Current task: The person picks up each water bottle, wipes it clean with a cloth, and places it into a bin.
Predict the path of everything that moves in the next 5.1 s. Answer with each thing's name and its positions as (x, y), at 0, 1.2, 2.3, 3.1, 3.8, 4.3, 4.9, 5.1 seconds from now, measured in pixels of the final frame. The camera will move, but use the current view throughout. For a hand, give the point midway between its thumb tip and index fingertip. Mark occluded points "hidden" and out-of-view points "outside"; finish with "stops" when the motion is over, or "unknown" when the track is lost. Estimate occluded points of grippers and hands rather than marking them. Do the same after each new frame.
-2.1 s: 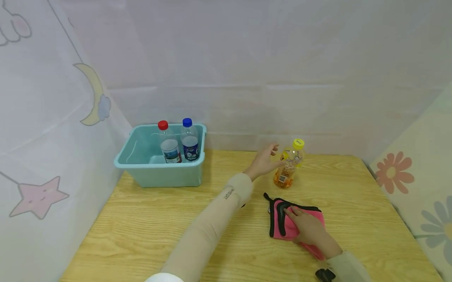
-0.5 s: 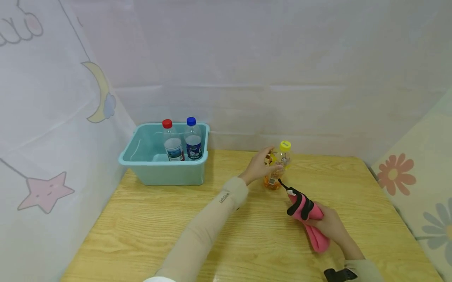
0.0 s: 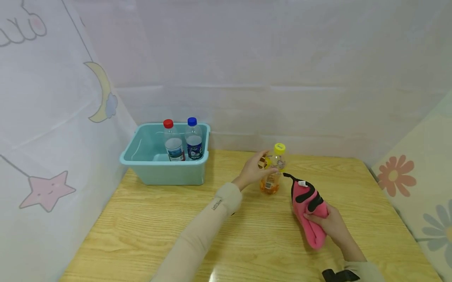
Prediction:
yellow-capped bottle with orange drink: (273, 171) (267, 184) (261, 195) stops
pink cloth with black trim: (310, 211) (308, 204) (296, 203) (290, 200) (282, 203) (277, 208) (274, 215) (273, 217)
left hand: (280, 160) (273, 174) (266, 186) stops
right hand: (312, 210) (312, 202) (300, 195) (291, 188) (287, 194) (280, 203) (277, 207) (275, 207)

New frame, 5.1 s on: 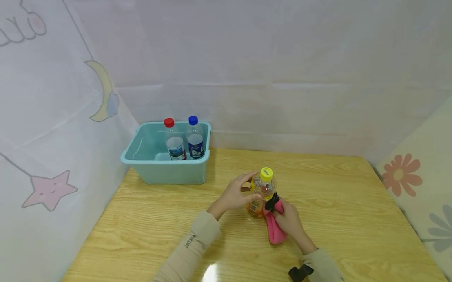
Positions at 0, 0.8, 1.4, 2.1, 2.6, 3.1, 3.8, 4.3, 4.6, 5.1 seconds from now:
pink cloth with black trim: (275, 216) (279, 213) (288, 204) (287, 200) (285, 201) (284, 198) (284, 201) (280, 203) (278, 205) (275, 211)
right hand: (277, 206) (283, 204) (295, 198) (293, 193) (287, 191) (287, 188) (285, 191) (283, 195) (281, 197) (278, 201)

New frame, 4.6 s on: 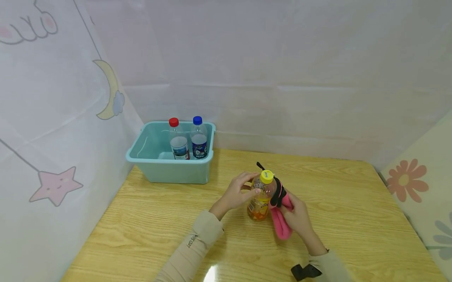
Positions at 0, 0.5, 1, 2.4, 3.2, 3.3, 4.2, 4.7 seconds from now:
pink cloth with black trim: (280, 207) (277, 213) (275, 218) (284, 219) (292, 209) (292, 209) (290, 204) (284, 202)
right hand: (284, 199) (281, 203) (279, 206) (289, 210) (298, 203) (298, 202) (296, 196) (289, 193)

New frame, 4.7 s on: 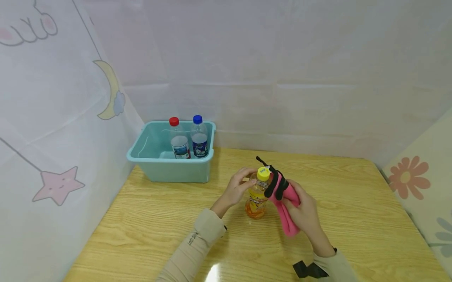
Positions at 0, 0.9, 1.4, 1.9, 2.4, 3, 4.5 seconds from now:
pink cloth with black trim: (284, 201) (282, 198) (281, 202) (275, 214) (276, 217) (280, 220) (296, 210)
right hand: (289, 191) (287, 189) (286, 195) (279, 206) (279, 205) (283, 207) (301, 201)

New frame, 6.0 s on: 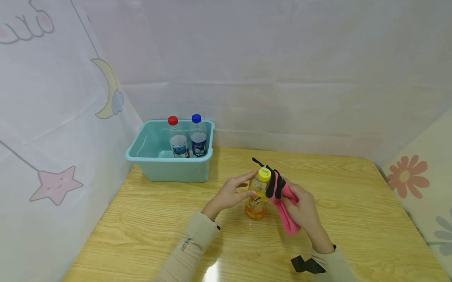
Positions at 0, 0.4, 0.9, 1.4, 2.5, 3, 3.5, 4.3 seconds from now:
pink cloth with black trim: (284, 201) (281, 201) (278, 204) (276, 207) (273, 216) (275, 219) (277, 222) (286, 207)
right hand: (288, 190) (287, 197) (283, 196) (281, 197) (277, 203) (277, 207) (280, 211) (293, 199)

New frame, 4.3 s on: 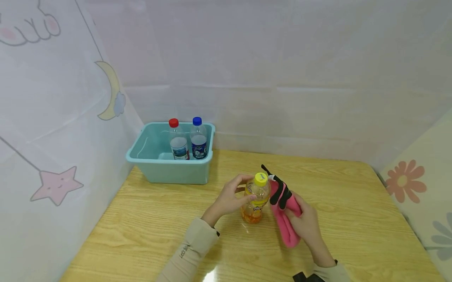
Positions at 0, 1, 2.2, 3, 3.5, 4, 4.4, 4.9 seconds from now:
yellow-capped bottle with orange drink: (256, 199) (256, 199) (256, 199) (256, 199) (256, 199) (253, 198) (245, 197) (230, 195)
pink cloth with black trim: (285, 210) (284, 206) (274, 210) (269, 215) (269, 221) (277, 220) (286, 225) (281, 226)
left hand: (260, 187) (260, 186) (260, 186) (260, 186) (261, 186) (255, 185) (246, 184) (230, 183)
right hand: (292, 202) (290, 196) (280, 202) (276, 203) (274, 209) (282, 209) (291, 218) (274, 225)

